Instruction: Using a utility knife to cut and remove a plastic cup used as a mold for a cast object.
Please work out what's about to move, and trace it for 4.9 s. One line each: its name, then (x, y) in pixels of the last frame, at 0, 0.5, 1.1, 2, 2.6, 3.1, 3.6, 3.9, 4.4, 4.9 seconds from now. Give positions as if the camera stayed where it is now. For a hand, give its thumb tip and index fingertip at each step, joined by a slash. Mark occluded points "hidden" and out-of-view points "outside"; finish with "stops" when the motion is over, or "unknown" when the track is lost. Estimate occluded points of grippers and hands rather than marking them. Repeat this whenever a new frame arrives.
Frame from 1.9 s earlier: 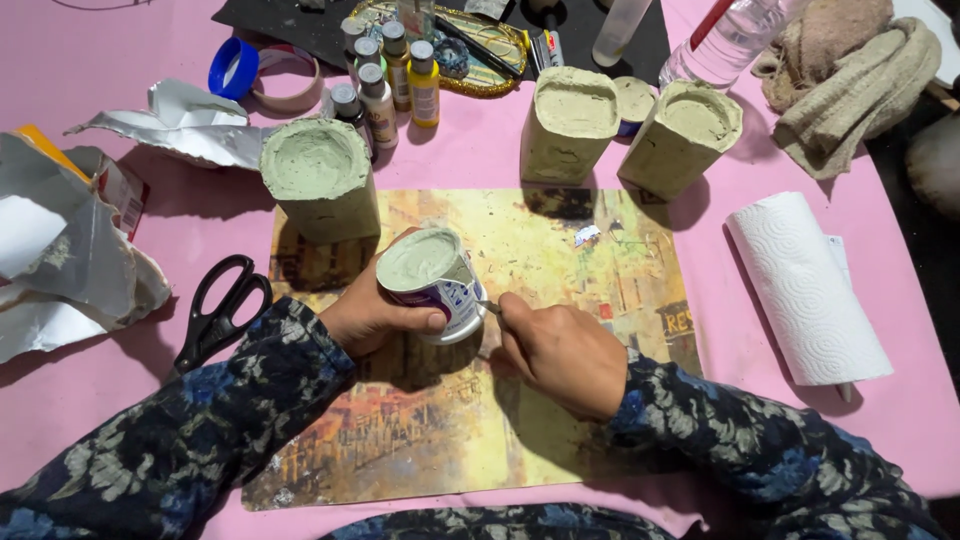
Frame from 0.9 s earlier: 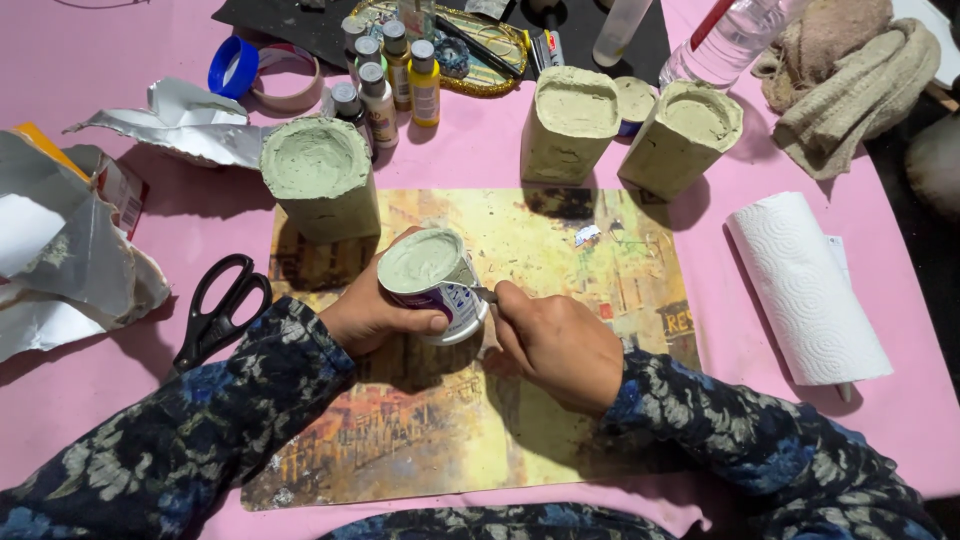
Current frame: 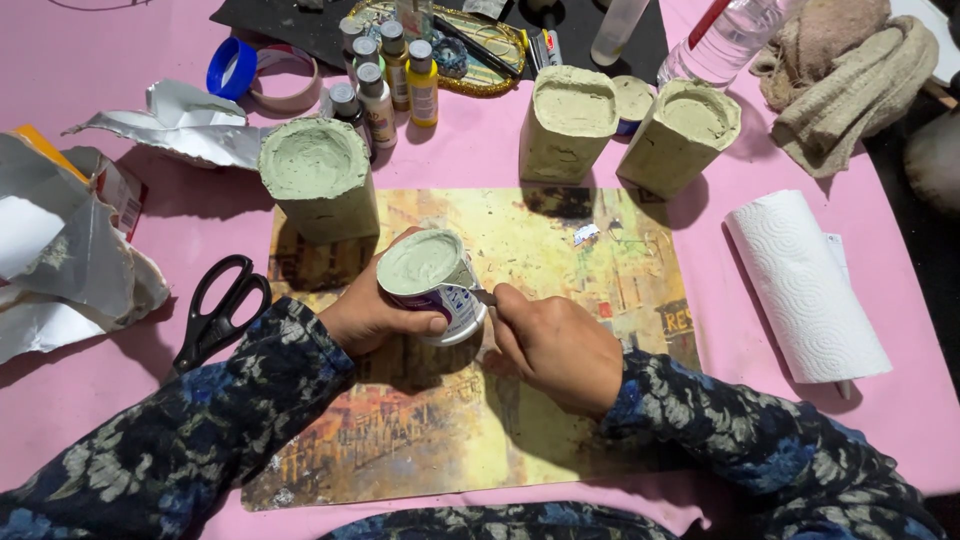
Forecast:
left hand: (440, 326)/(450, 246) (440, 330)/(452, 243) (438, 331)/(451, 242) (435, 328)/(448, 248) (434, 326)/(449, 241) (435, 326)/(448, 244) (434, 326)/(450, 243) (437, 331)/(450, 242) (450, 335)/(441, 234) (467, 341)/(456, 249)
right hand: (494, 324)/(510, 315) (492, 328)/(506, 313) (494, 329)/(506, 315) (511, 324)/(524, 318) (491, 328)/(509, 317) (493, 325)/(507, 314) (497, 346)/(517, 326) (499, 353)/(525, 337) (521, 275)/(523, 238) (473, 324)/(483, 295)

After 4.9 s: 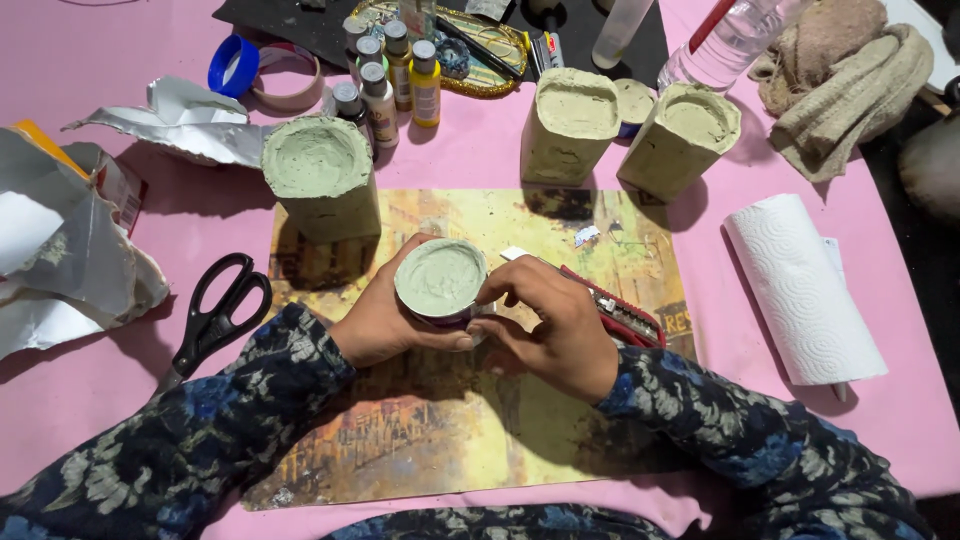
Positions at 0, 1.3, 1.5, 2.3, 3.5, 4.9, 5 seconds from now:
left hand: (469, 343)/(459, 250) (455, 338)/(450, 244) stops
right hand: (476, 326)/(486, 297) (554, 297)/(583, 268) (557, 292)/(581, 275) (506, 339)/(507, 315) (504, 342)/(518, 324) (497, 339)/(512, 328) (494, 337)/(512, 322)

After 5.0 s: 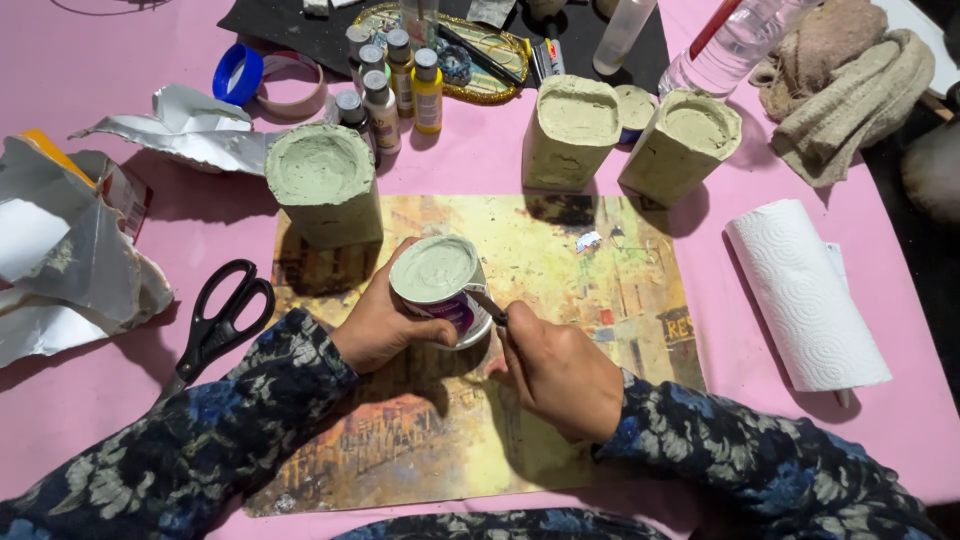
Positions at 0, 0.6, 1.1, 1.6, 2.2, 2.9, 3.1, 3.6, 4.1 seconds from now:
left hand: (455, 341)/(450, 252) (457, 347)/(450, 252) (458, 345)/(451, 253) (455, 340)/(450, 250) (455, 342)/(450, 250) (450, 336)/(449, 250) (450, 337)/(449, 252) (436, 318)/(439, 244) (443, 335)/(441, 249)
right hand: (496, 347)/(514, 332) (512, 361)/(524, 349) (506, 347)/(517, 339) (493, 340)/(506, 333) (487, 338)/(503, 330) (493, 348)/(506, 333) (499, 350)/(509, 334) (510, 374)/(524, 351) (517, 349)/(530, 338)

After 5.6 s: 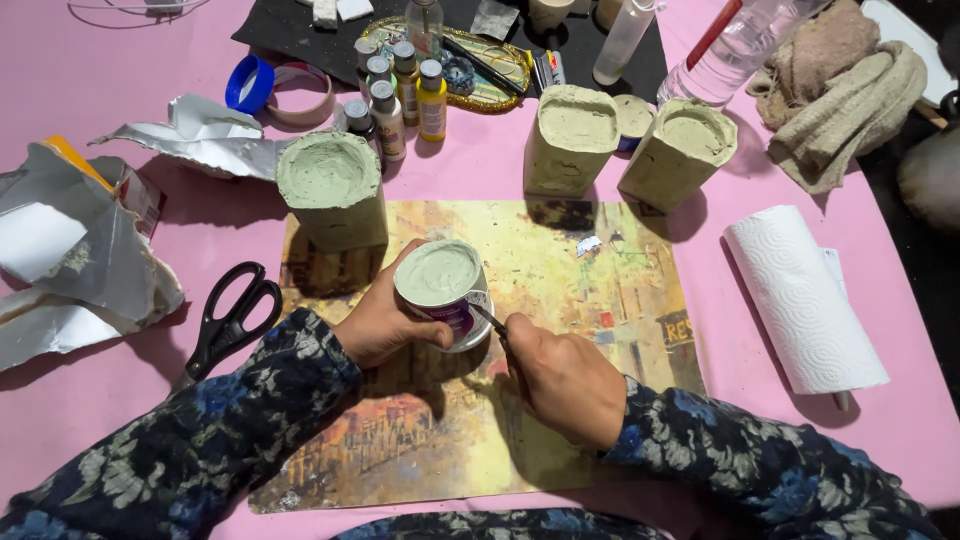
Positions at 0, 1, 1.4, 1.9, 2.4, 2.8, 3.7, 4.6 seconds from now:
left hand: (453, 345)/(454, 256) (453, 352)/(455, 253) (448, 342)/(448, 254) (448, 343)/(450, 256) (446, 339)/(450, 254) (449, 339)/(449, 255) (466, 352)/(451, 244) (472, 359)/(462, 264)
right hand: (504, 374)/(524, 345) (517, 367)/(529, 348) (531, 371)/(537, 364) (501, 347)/(516, 339) (496, 348)/(507, 338) (493, 366)/(509, 338) (492, 321)/(502, 290) (489, 340)/(491, 308)

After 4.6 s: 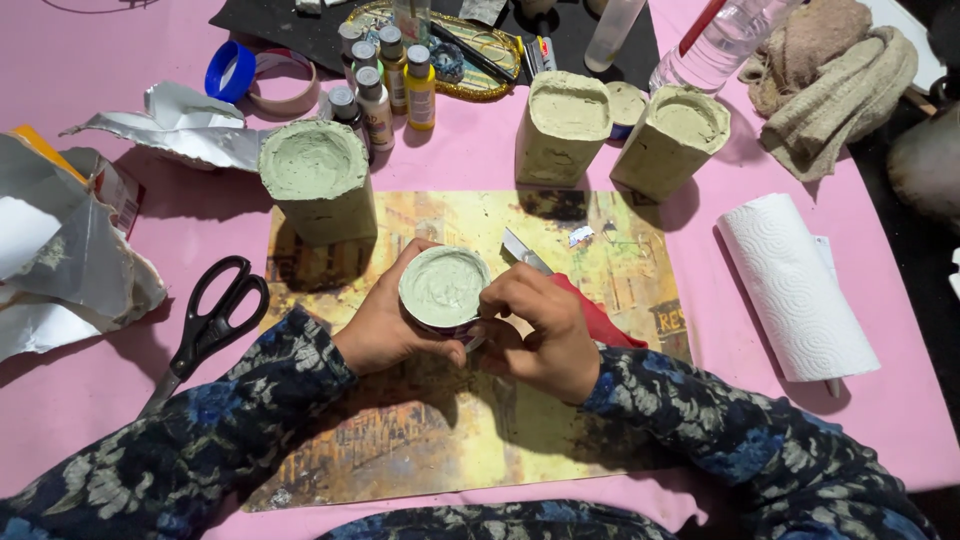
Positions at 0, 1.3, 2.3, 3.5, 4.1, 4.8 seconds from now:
left hand: (466, 357)/(455, 260) (466, 351)/(459, 255) (485, 358)/(465, 272) (458, 434)/(453, 291) (484, 413)/(482, 320) (459, 447)/(470, 299)
right hand: (484, 337)/(485, 305) (489, 349)/(493, 315) (502, 395)/(518, 355) (568, 381)/(597, 410) (539, 384)/(526, 407) (548, 396)/(588, 423)

